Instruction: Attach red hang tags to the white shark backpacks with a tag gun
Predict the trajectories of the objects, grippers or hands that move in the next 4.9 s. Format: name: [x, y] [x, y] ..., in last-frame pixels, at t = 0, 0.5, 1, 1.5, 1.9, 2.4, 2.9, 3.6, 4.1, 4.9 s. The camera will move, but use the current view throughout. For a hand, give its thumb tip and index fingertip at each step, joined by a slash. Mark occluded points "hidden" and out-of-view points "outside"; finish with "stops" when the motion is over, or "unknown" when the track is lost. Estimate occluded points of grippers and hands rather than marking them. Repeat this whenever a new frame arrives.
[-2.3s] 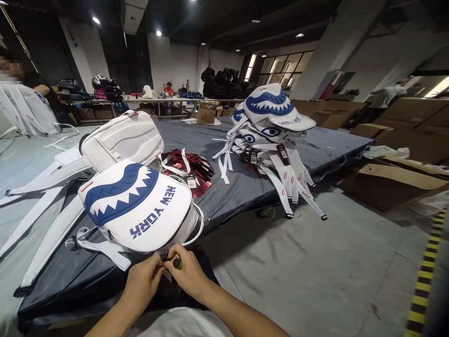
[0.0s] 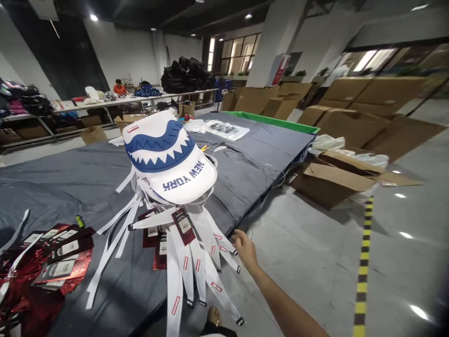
white shark backpack: hidden hidden hidden [243, 172] [237, 178] [256, 159] [259, 162] [252, 166] [248, 171] [249, 168]
orange air blow gun with hose: [205, 148] [205, 148] [205, 148] [205, 148] [205, 148] [229, 143] [261, 142] [265, 144] [242, 150] [254, 150]
right hand: [238, 239]/[233, 232] [257, 201]/[251, 198] [286, 185]/[281, 184] [278, 174]/[277, 172] [250, 162]/[251, 160] [268, 142]/[268, 144] [290, 142]/[282, 149] [266, 139]/[261, 144] [245, 150]/[248, 152] [258, 151]/[263, 155]

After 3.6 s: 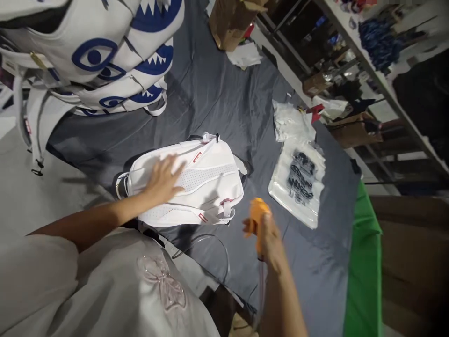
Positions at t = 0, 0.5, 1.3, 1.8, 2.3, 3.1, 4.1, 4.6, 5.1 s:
white shark backpack: [186, 183] [182, 181] [191, 185] [198, 185] [194, 189] [194, 186] [191, 184] [201, 186] [204, 190]
orange air blow gun with hose: [257, 217] [237, 176] [230, 189] [196, 215] [210, 236] [227, 198] [252, 222] [267, 237] [223, 281]
left hand: [184, 191]/[188, 170] [166, 179]/[167, 160] [157, 173]/[164, 181] [157, 175]/[167, 185] [210, 242]/[205, 221] [157, 173]/[162, 178] [183, 232]/[190, 213] [194, 207]/[193, 210] [175, 199]/[173, 191]
right hand: [262, 209]/[253, 207] [227, 173]/[229, 183] [217, 190]/[216, 205] [206, 205]/[210, 209] [214, 246]/[205, 247] [224, 207]/[225, 220] unknown

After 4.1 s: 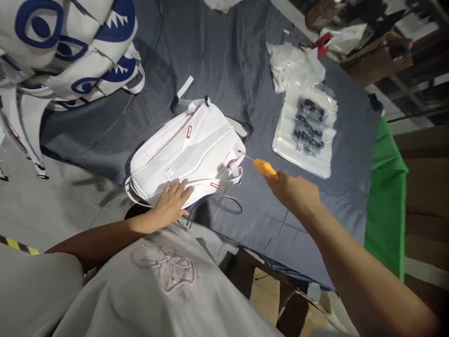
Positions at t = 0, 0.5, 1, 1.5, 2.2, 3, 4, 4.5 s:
white shark backpack: [188, 157] [201, 160] [204, 161] [208, 157] [206, 156] stops
orange air blow gun with hose: [258, 182] [275, 191] [230, 234] [199, 219] [207, 214] [212, 208] [213, 228] [178, 243]
left hand: [189, 203]/[192, 185] [196, 179]/[197, 183] [174, 173]/[171, 167] [171, 161]/[185, 171] [163, 158]/[180, 172] [168, 152]/[181, 168] unknown

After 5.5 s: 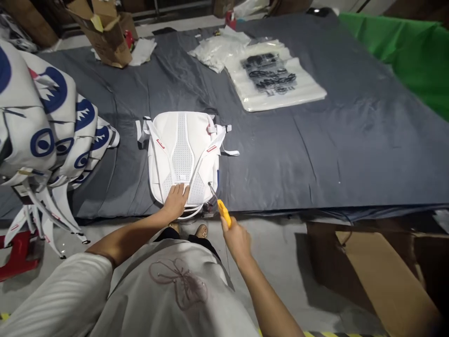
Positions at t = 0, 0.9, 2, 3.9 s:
white shark backpack: [183, 157] [184, 158] hidden [173, 153]
orange air blow gun with hose: [224, 212] [223, 218] [236, 227] [224, 208]
left hand: [182, 203]/[187, 186] [187, 178]/[186, 181] unknown
right hand: [223, 219]/[227, 224] [224, 226]/[228, 232] [237, 235]/[231, 239] [223, 202]/[234, 212]

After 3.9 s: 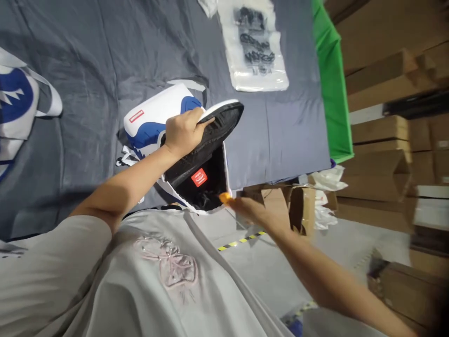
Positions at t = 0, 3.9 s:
orange air blow gun with hose: [226, 198] [226, 162]
left hand: [214, 116]/[199, 121] [203, 189]/[197, 189]
right hand: [226, 194]/[234, 201] [223, 159]/[234, 153]

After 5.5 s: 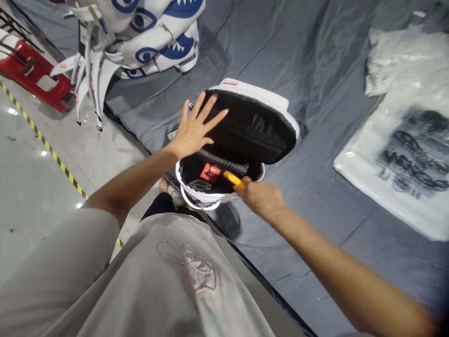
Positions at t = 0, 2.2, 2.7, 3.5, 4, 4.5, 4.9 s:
white shark backpack: [235, 140] [246, 133] [242, 133] [240, 128] [232, 145] [267, 149] [285, 156]
orange air blow gun with hose: hidden hidden [246, 168] [248, 202] [260, 223] [258, 240] [256, 252]
left hand: [211, 141]/[224, 113] [224, 121]/[244, 112] [213, 125]/[230, 114] [202, 126]/[210, 113] [204, 127]/[205, 139] [260, 220]/[279, 217] [241, 170]/[251, 169]

